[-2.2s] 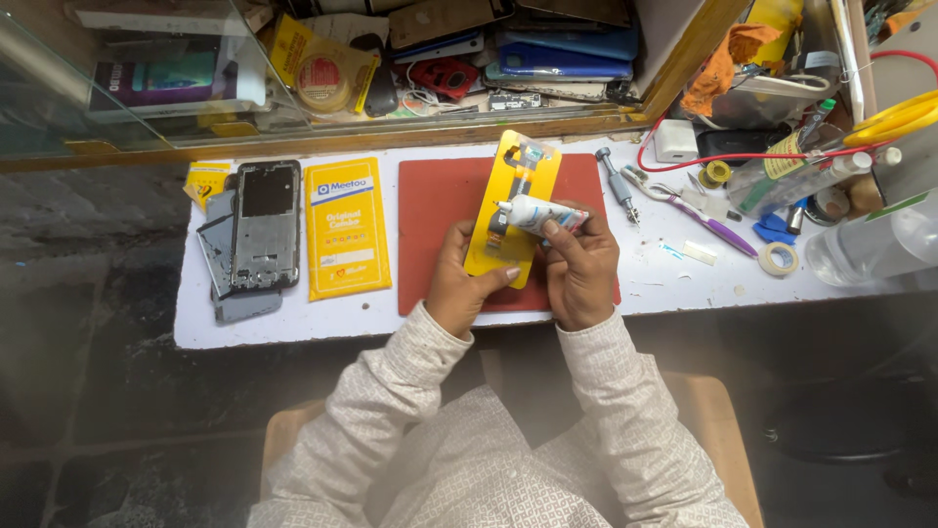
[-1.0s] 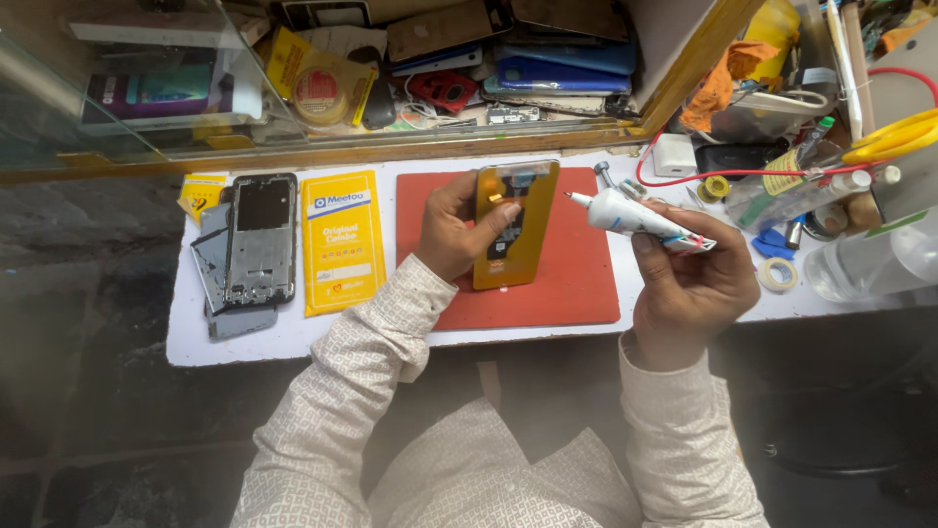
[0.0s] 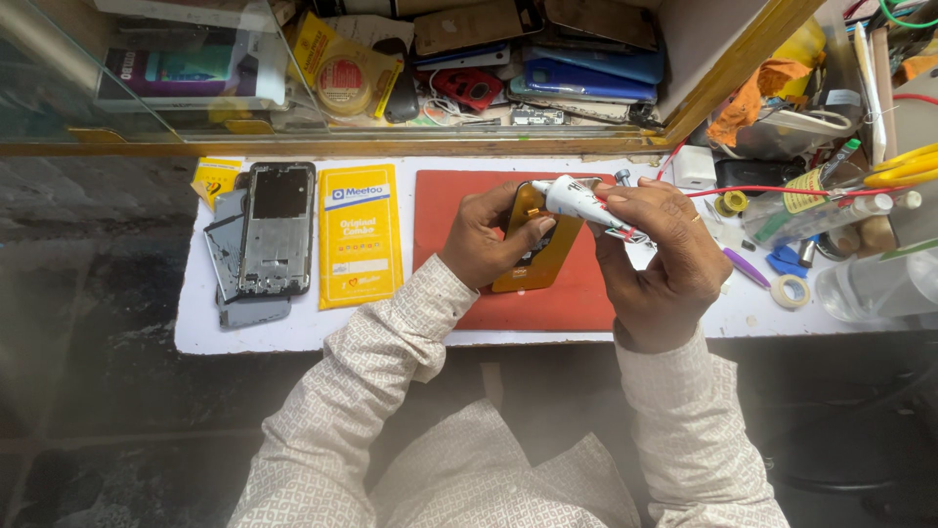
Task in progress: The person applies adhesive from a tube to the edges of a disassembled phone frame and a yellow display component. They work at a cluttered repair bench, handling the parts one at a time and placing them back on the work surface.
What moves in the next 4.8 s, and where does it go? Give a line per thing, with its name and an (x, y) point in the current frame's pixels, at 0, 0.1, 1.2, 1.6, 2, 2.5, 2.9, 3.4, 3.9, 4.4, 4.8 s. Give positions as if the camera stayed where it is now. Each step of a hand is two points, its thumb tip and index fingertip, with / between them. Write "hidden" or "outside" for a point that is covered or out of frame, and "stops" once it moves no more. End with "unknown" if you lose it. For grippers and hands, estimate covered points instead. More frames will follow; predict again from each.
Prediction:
yellow phone display panel: (536, 239) (539, 237) (537, 235) (536, 235) (536, 237) (536, 237) (536, 236) (537, 235) (536, 233) (534, 233) (491, 217)
white adhesive tube: (591, 208) (595, 208) (607, 206) (611, 207) (619, 206) (628, 207) (635, 206) (644, 206) (653, 207) (651, 212) (665, 255)
left hand: (547, 225)/(550, 203) (548, 225)/(551, 198) (546, 223)/(550, 198) (544, 222)/(549, 198) (543, 224)/(547, 201) (542, 223)/(546, 202) (540, 223)/(545, 199) (538, 222)/(543, 200) (537, 223)/(542, 199) (533, 220)/(536, 194) (498, 181)/(485, 155)
right hand: (593, 222)/(612, 199) (595, 220)/(615, 199) (604, 218)/(626, 198) (608, 220)/(631, 199) (616, 219)/(639, 199) (624, 218)/(648, 198) (631, 215)/(654, 197) (638, 214)/(663, 197) (646, 217)/(675, 196) (644, 222)/(673, 204) (663, 265)/(693, 247)

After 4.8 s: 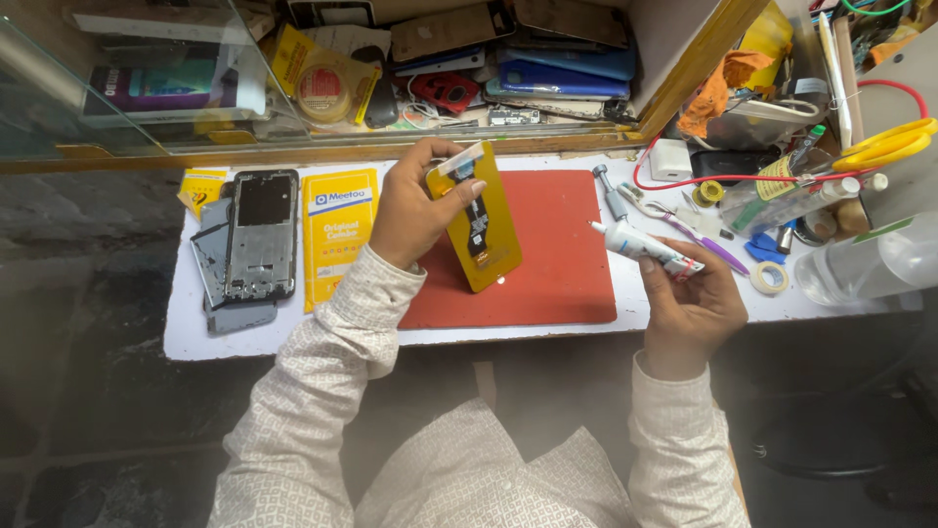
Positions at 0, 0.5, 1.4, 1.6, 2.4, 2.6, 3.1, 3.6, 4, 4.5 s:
yellow phone display panel: (476, 219) (479, 215) (535, 262) (534, 264) (537, 262) stops
white adhesive tube: (648, 249) (655, 261) (533, 247) (530, 247) (542, 245) (545, 246) (553, 246) (563, 248) (570, 250) (580, 250)
left hand: (481, 184)/(468, 159) (465, 159)/(461, 166) (493, 243)/(498, 234) (498, 246)/(502, 238) (499, 249)/(504, 237) (499, 248)/(503, 238) (495, 249)/(498, 239) (491, 250)/(495, 241) stops
right hand: (646, 259)/(674, 240) (655, 272)/(678, 256) (545, 262)/(550, 237) (547, 264)/(547, 238) (555, 260)/(559, 234) (556, 261)/(560, 235) (564, 264)/(569, 235) (568, 262)/(576, 239) (577, 265)/(584, 239) (585, 263)/(595, 241)

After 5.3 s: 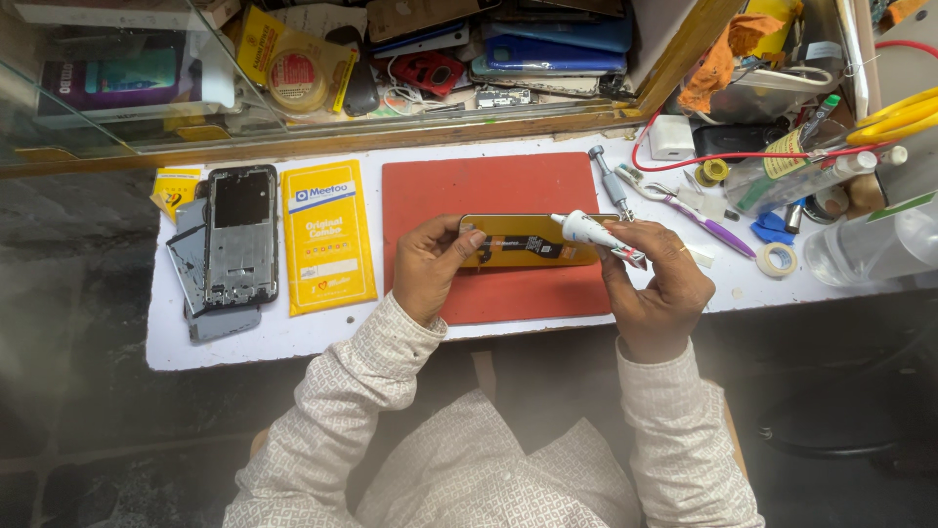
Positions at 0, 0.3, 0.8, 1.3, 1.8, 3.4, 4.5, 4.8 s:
yellow phone display panel: (533, 241) (532, 241) (530, 240) (530, 241) (531, 241) (514, 228) (518, 238) (518, 238)
white adhesive tube: (598, 236) (610, 237) (622, 238) (634, 239) (648, 241) (694, 270) (707, 289) (680, 281)
left hand: (477, 237)/(480, 230) (477, 237)/(479, 226) (476, 237)/(478, 227) (474, 238)/(475, 229) (471, 238)/(473, 227) (464, 224)/(449, 203) unknown
right hand: (600, 249)/(612, 227) (610, 246)/(624, 227) (623, 245)/(640, 227) (634, 247)/(653, 229) (648, 248)/(669, 233) (696, 276)/(715, 265) (714, 301)/(730, 281) (693, 295)/(707, 274)

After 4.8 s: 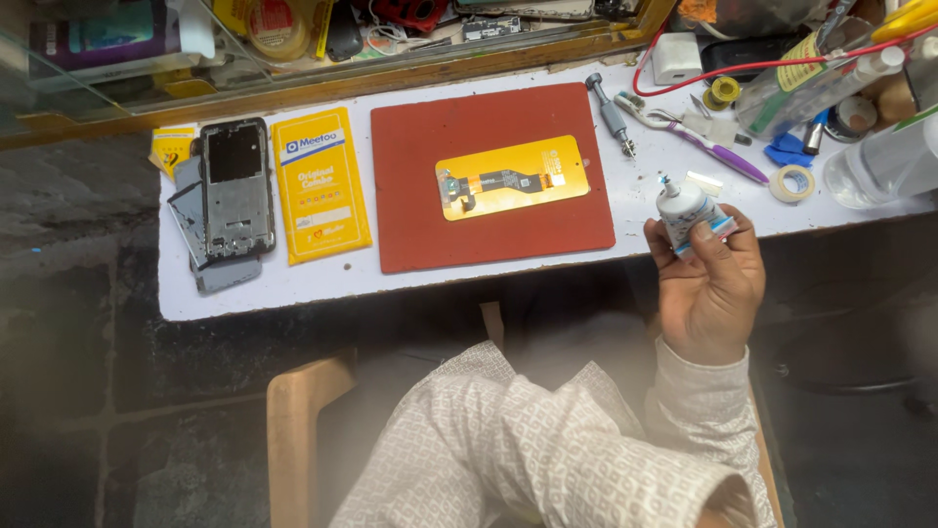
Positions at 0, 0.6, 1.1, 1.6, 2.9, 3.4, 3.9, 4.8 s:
white adhesive tube: (690, 217) (494, 286) (491, 306) (522, 299) (547, 225) (479, 214) (464, 209) (487, 231)
disassembled black phone frame: (237, 188) (237, 188) (237, 188) (238, 177) (386, 187) (411, 193) stops
left hand: outside (513, 301)/(506, 262) (505, 325)/(497, 285) (287, 186)/(197, 164) (357, 213)/(411, 154) (383, 217)/(438, 165) (395, 226)/(444, 170) (392, 220)/(452, 167)
right hand: (703, 231)/(720, 208) (518, 297)/(519, 274) (508, 322)/(496, 303) (533, 309)/(523, 292) (548, 244)/(568, 215) (486, 227)/(500, 200) (473, 225)/(480, 197) (492, 245)/(499, 218)

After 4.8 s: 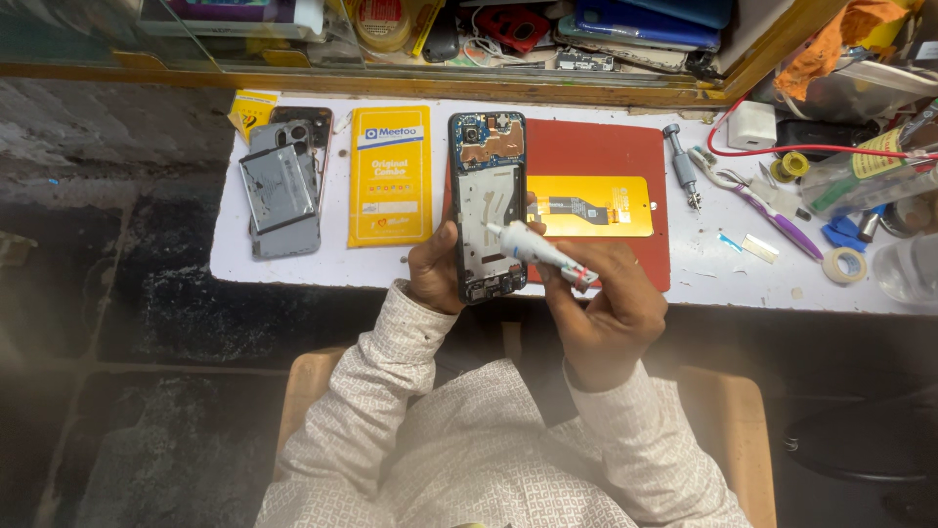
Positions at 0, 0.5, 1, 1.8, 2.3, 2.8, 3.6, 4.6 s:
white adhesive tube: (544, 252) (529, 273) (582, 268) (564, 238) (599, 271) (560, 276) (562, 271) (600, 250)
disassembled black phone frame: (490, 205) (488, 205) (486, 205) (488, 212) (486, 206) (484, 206) (490, 208) (399, 146)
left hand: (449, 224)/(511, 184) (447, 222)/(505, 174) (447, 224)/(504, 177) (444, 231)/(497, 191) (443, 225)/(503, 180) (443, 221)/(505, 179) (452, 226)/(493, 166) (430, 175)/(349, 108)
right hand: (544, 267)/(561, 243) (533, 288)/(548, 264) (582, 280)/(603, 257) (567, 247)/(584, 227) (597, 280)/(615, 258) (564, 292)/(580, 266) (567, 279)/(577, 258) (614, 263)/(615, 235)

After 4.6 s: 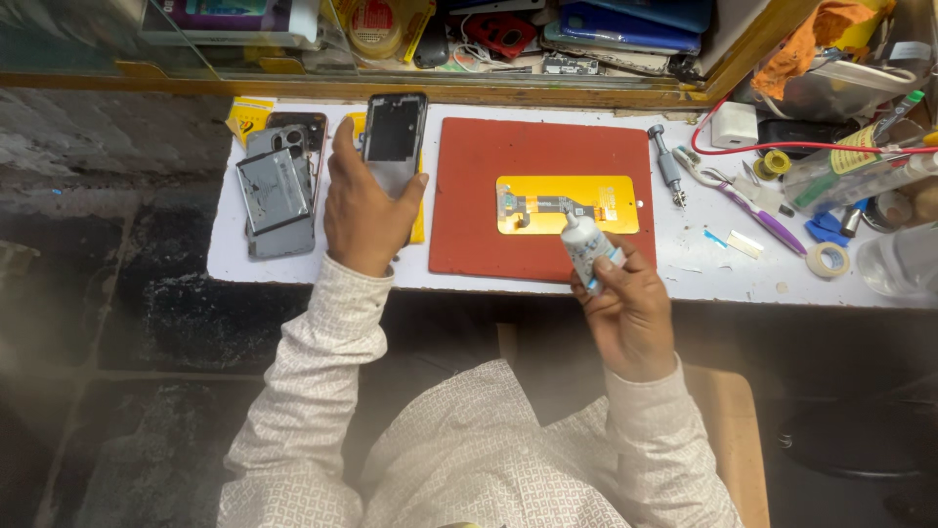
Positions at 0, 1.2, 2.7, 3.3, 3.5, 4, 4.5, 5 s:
white adhesive tube: (591, 251) (680, 313) (735, 278) (747, 323) (745, 319) (539, 287) (455, 343) (445, 331)
disassembled black phone frame: (391, 151) (392, 185) stops
orange cloth rag: (799, 50) (799, 50) (724, 231) (763, 217) (914, 37) (883, 31) stops
left hand: (423, 180)/(344, 116) (677, 206)/(662, 185) (708, 232)/(698, 221) (750, 201)/(743, 183) (822, 41)/(851, 19) (553, 283)/(557, 257) (453, 332)/(463, 305) (441, 315)/(454, 290)
right hand: (604, 264)/(605, 237) (680, 326)/(690, 298) (717, 291)/(746, 262) (741, 338)/(768, 311) (741, 335)/(758, 310) (542, 330)/(545, 283) (368, 146)/(343, 120) (359, 118)/(330, 91)

